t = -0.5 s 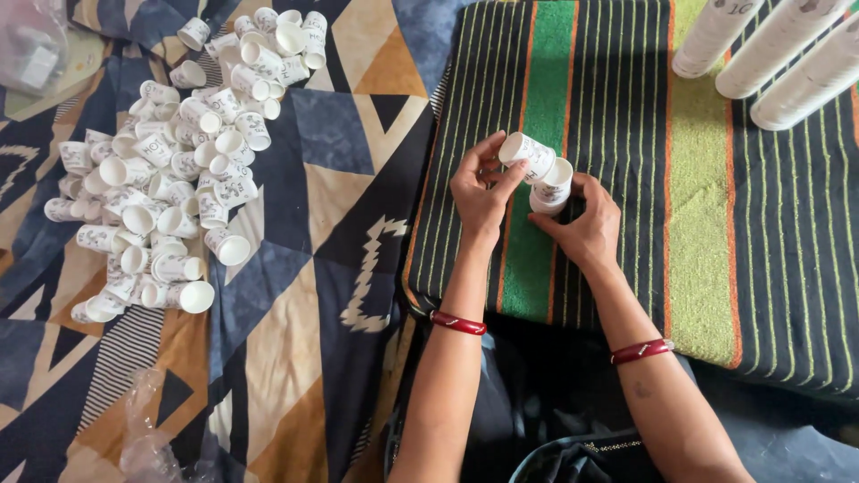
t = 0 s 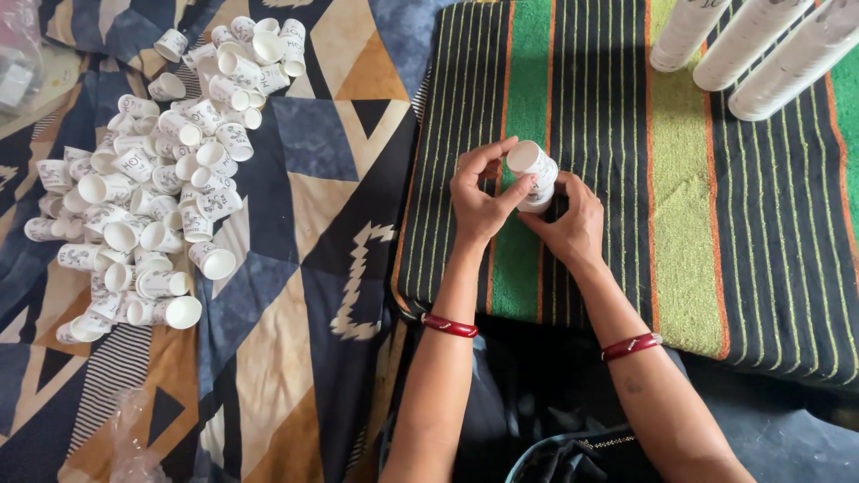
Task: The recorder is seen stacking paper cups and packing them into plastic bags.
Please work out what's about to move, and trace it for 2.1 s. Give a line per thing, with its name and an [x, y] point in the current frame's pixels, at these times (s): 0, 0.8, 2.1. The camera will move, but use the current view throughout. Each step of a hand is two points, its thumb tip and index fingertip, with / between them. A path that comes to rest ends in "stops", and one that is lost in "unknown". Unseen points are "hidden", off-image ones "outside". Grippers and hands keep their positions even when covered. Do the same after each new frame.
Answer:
white printed paper cup: [532, 164] [536, 177] [547, 180]
left hand: [532, 176]/[512, 142] [540, 190]/[530, 153] [545, 196]/[537, 160]

